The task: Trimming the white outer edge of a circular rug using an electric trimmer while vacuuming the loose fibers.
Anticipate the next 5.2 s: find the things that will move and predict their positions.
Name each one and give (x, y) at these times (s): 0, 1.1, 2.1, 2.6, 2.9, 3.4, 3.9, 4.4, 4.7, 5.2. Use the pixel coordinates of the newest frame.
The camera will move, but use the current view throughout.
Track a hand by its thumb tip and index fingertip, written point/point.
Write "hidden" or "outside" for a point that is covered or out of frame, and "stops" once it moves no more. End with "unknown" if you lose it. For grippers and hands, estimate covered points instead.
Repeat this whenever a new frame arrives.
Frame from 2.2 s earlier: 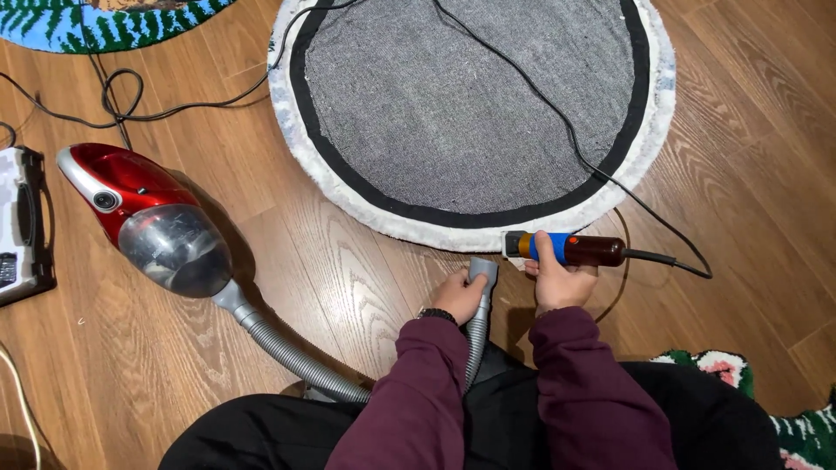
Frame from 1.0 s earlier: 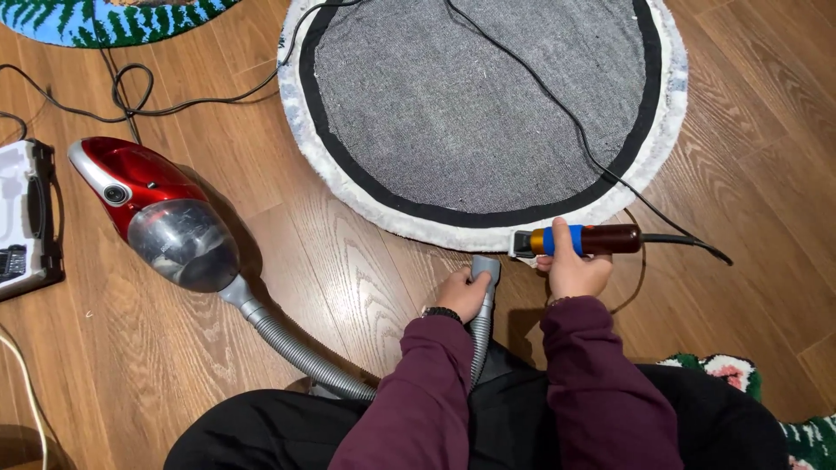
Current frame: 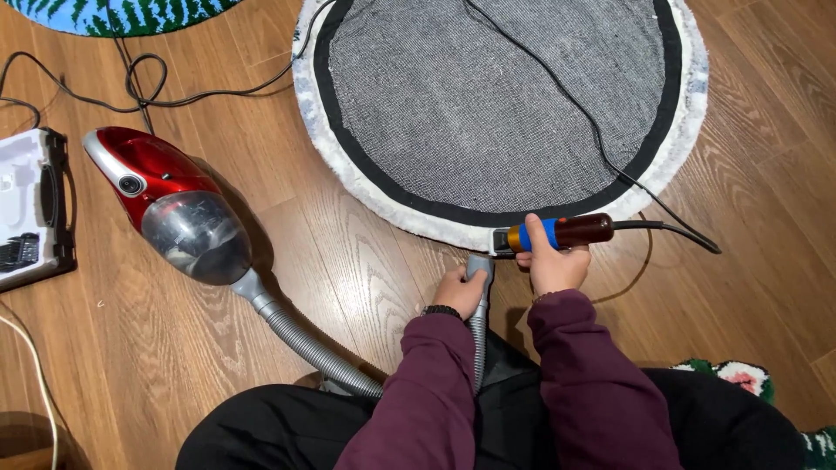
maroon and blue electric trimmer: (553, 234) (546, 237) (525, 231) (551, 238) (571, 280) (561, 281) (551, 280) (553, 280) (561, 282) (552, 282)
left hand: (486, 272)/(468, 272) (476, 269)/(456, 265) (469, 267)/(450, 265) (469, 268)/(449, 265) (479, 269)/(458, 267) stops
right hand: (530, 218)/(555, 229) (523, 221)/(547, 233) (501, 214)/(527, 227) (537, 221)/(555, 237) (556, 266)/(569, 278) (543, 267)/(557, 278) (531, 266)/(548, 276) (534, 268)/(549, 279) (542, 270)/(559, 281) (533, 269)/(548, 279)

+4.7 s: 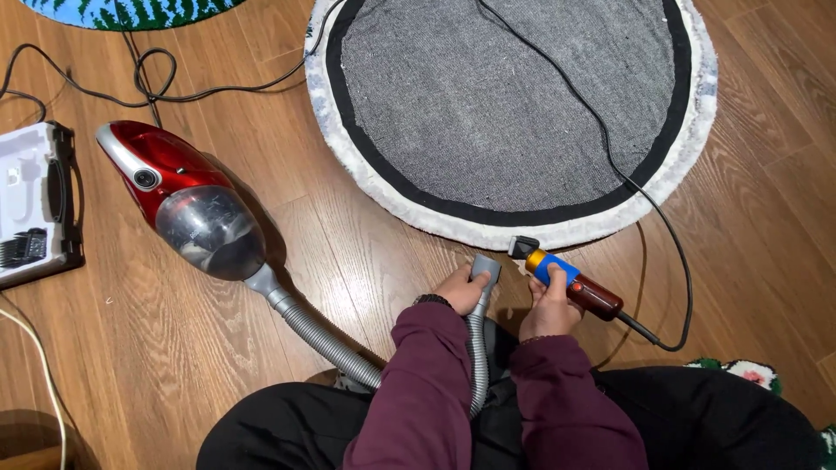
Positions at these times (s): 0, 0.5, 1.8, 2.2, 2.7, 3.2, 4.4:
maroon and blue electric trimmer: (568, 278) (559, 278) (550, 285) (543, 286) (535, 285) (528, 282) (552, 280)
gray vacuum hose nozzle: (483, 273) (481, 273) (472, 270) (472, 269) (471, 268) (469, 268) (466, 273)
left hand: (492, 270)/(470, 267) (487, 270)/(466, 267) (479, 266)/(459, 263) (478, 266)/(458, 263) (476, 264)/(457, 261) (473, 264)/(453, 261) (473, 271)/(453, 268)
right hand: (550, 266)/(566, 278) (541, 265)/(555, 275) (535, 272)/(545, 287) (529, 274)/(534, 285) (520, 275)/(526, 279) (511, 270)/(517, 275) (540, 264)/(551, 281)

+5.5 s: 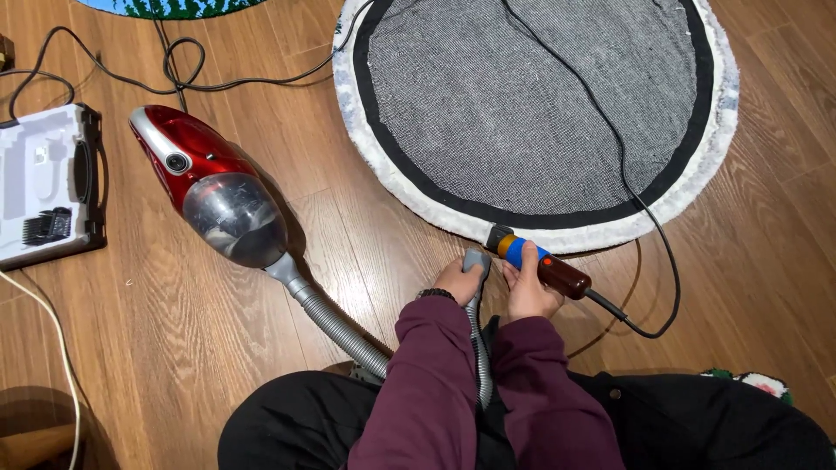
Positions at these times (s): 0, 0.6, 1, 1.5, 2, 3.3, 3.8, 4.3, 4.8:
maroon and blue electric trimmer: (538, 261) (526, 252) (526, 244) (545, 279) (537, 278) (505, 254) (560, 244) (582, 246) (567, 243)
gray vacuum hose nozzle: (475, 266) (471, 262) (473, 263) (443, 261) (461, 263) (456, 260) (468, 254) (480, 258) (475, 257)
left hand: (479, 265)/(460, 260) (475, 262)/(455, 259) (486, 264)/(464, 261) (450, 260)/(440, 262) (466, 262)/(455, 263) (463, 258)/(451, 260) (476, 253)/(467, 257) (485, 259)/(476, 265) (482, 260)/(472, 268)
right hand: (528, 244)/(544, 267) (513, 233)/(533, 257) (521, 224)/(535, 248) (534, 265)/(542, 284) (523, 263)/(531, 281) (493, 239)/(501, 255) (556, 228)/(560, 246) (566, 231)/(588, 240) (551, 231)/(571, 238)

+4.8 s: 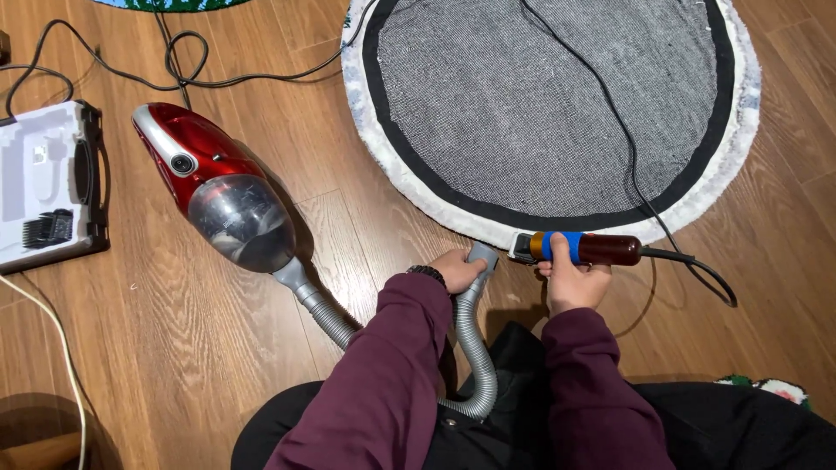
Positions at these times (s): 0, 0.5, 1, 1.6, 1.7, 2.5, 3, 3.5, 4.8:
maroon and blue electric trimmer: (576, 248) (565, 244) (561, 246) (543, 234) (543, 233) (550, 264) (537, 255) (526, 245) (529, 243)
gray vacuum hose nozzle: (481, 260) (479, 260) (478, 263) (476, 261) (474, 261) (468, 264) (459, 261) (456, 260) (453, 260)
left hand: (487, 263)/(477, 270) (483, 265)/(470, 265) (479, 267)/(469, 265) (480, 264)/(468, 265) (482, 263)/(465, 262) (475, 267)/(459, 265) (467, 262)/(446, 258) stops
right hand: (560, 235)/(580, 242) (547, 232)/(568, 241) (542, 232)/(563, 241) (525, 223)/(541, 230) (524, 221)/(540, 229) (529, 249)/(529, 257) (518, 246)/(532, 254) (506, 235)/(521, 244) (510, 230)/(530, 240)

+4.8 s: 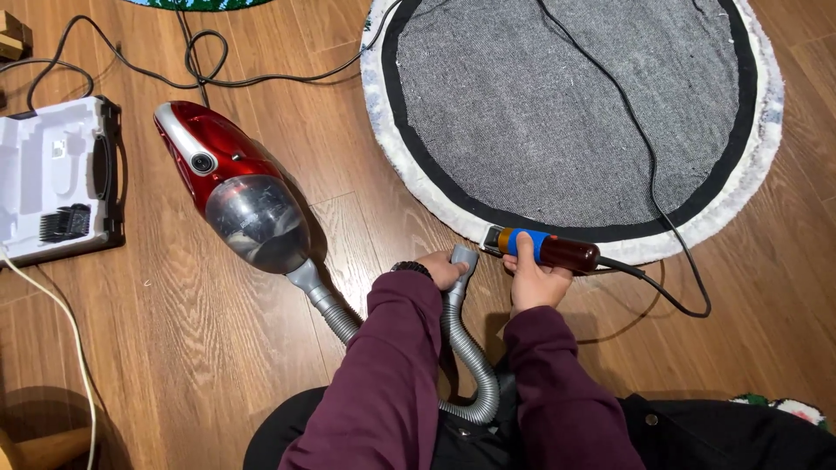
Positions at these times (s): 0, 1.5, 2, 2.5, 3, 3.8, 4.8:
maroon and blue electric trimmer: (541, 248) (547, 255) (539, 284) (527, 282) (517, 276) (519, 264) (758, 263)
gray vacuum hose nozzle: (462, 262) (450, 255) (459, 263) (458, 262) (457, 259) (448, 256) (594, 197)
round gray rug with white edge: (572, 82) (572, 82) (572, 82) (572, 82) (572, 82) (572, 82) (735, 113)
left hand: (471, 266)/(451, 259) (461, 257)/(439, 253) (471, 265)/(449, 259) (467, 265)/(447, 261) (467, 262)/(446, 257) (461, 259)/(438, 255) (593, 194)/(593, 208)
right hand: (522, 235)/(542, 244) (535, 240)/(551, 247) (531, 273)/(536, 286) (514, 268)/(523, 273) (502, 266)/(512, 269) (513, 259)/(519, 270) (783, 257)/(761, 268)

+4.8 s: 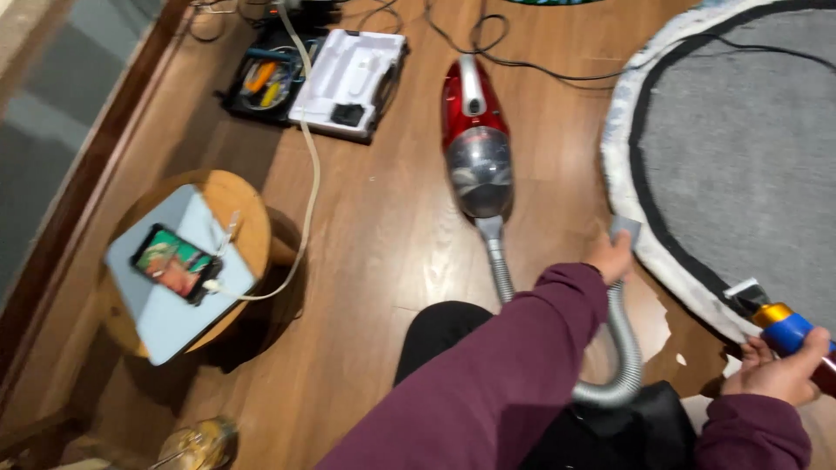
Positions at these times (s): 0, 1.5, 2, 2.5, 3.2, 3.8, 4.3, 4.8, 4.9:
maroon and blue electric trimmer: (797, 336) (769, 218) (747, 304) (703, 330) (688, 322) (675, 315) (661, 308) (641, 301) (639, 301)
gray vacuum hose nozzle: (623, 236) (583, 266) (590, 306) (584, 324) (586, 317) (584, 317) (577, 312) stops
round gray rug with white edge: (784, 170) (670, 113) (678, 138) stops
left hand: (622, 233)/(621, 247) (580, 286)/(563, 254) (600, 312)/(564, 304) (594, 328)/(563, 319) (588, 321)/(567, 323) (590, 320)/(562, 319) (585, 319)/(556, 314) stops
right hand: (826, 334)/(801, 341) (781, 204)/(755, 214) (745, 281)/(732, 294) (674, 309)/(685, 320) (661, 303)/(672, 316) (647, 300)/(655, 311) (632, 290)/(643, 305) (615, 284)/(626, 297) (613, 284)/(624, 296)

